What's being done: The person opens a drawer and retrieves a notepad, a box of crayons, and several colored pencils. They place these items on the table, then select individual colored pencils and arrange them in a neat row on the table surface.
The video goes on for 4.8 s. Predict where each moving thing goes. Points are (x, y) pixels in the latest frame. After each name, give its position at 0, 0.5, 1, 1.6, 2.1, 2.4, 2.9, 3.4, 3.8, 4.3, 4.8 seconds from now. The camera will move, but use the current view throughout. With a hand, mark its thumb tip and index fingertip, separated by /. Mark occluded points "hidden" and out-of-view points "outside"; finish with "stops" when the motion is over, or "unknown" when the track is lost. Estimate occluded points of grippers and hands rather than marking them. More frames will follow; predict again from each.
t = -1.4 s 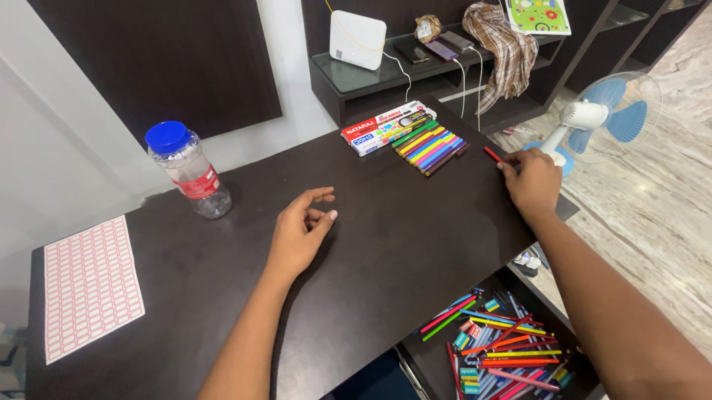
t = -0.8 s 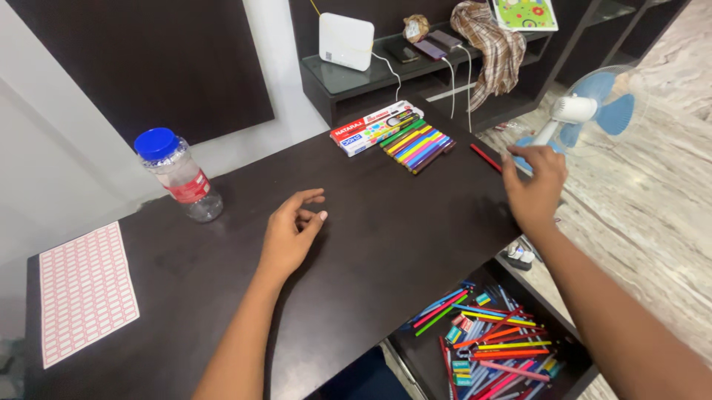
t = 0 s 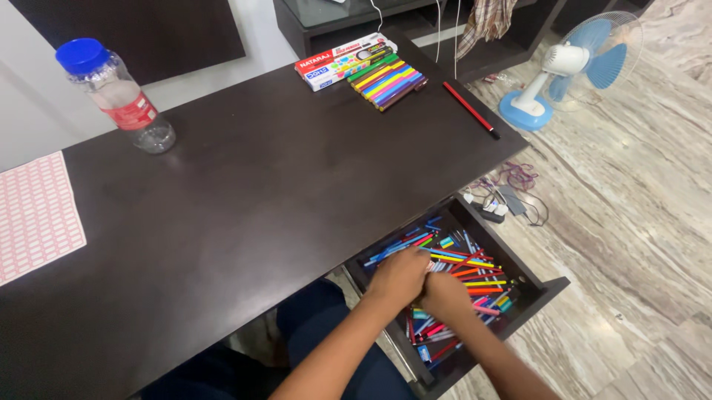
red pencil with black end: hidden hidden (481, 202) (433, 166) (464, 108) (455, 105) (455, 103) (460, 104) stops
left hand: (420, 265)/(422, 264) (425, 261)/(426, 254) (475, 184)/(478, 175) (392, 135)/(384, 136) (379, 129)/(375, 120) (379, 126)/(375, 118) (383, 127)/(378, 120) (382, 129)/(378, 120) (381, 130)/(377, 122) (414, 148)/(413, 136) (441, 270)/(442, 260)
right hand: (414, 303)/(426, 293) (417, 295)/(427, 302) (494, 225)/(491, 219) (449, 181)/(448, 171) (477, 127)/(482, 117) (472, 119)/(471, 112) (470, 121)/(471, 112) (477, 121)/(479, 107) (481, 124)/(477, 102) (480, 124)/(488, 100) (460, 270)/(452, 261)

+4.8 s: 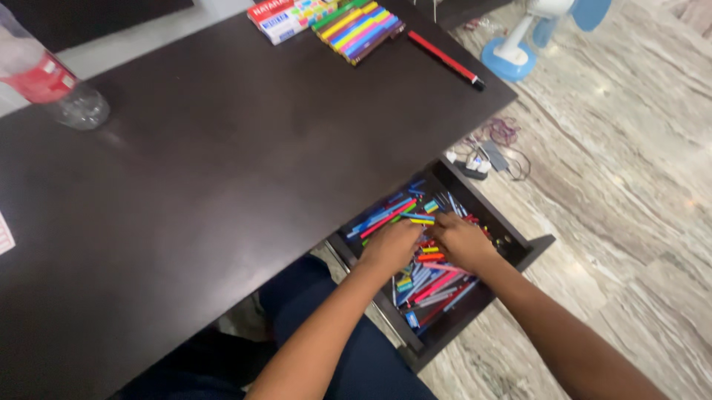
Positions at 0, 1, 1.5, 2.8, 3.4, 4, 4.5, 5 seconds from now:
red pencil with black end: (437, 218) (444, 202) (368, 276) (417, 67) (421, 64) (427, 62) (441, 68) (441, 68)
left hand: (417, 244)/(417, 234) (433, 156)/(430, 145) (362, 124)/(362, 109) (352, 116)/(352, 100) (354, 118)/(353, 103) (356, 118)/(356, 103) (388, 148)/(390, 134) (425, 249)/(428, 247)
right hand: (436, 242)/(427, 234) (494, 164)/(489, 157) (398, 265)/(411, 267) (428, 82)/(429, 74) (428, 73)/(440, 52) (432, 69)/(442, 52) (445, 122)/(456, 104) (449, 260)/(447, 253)

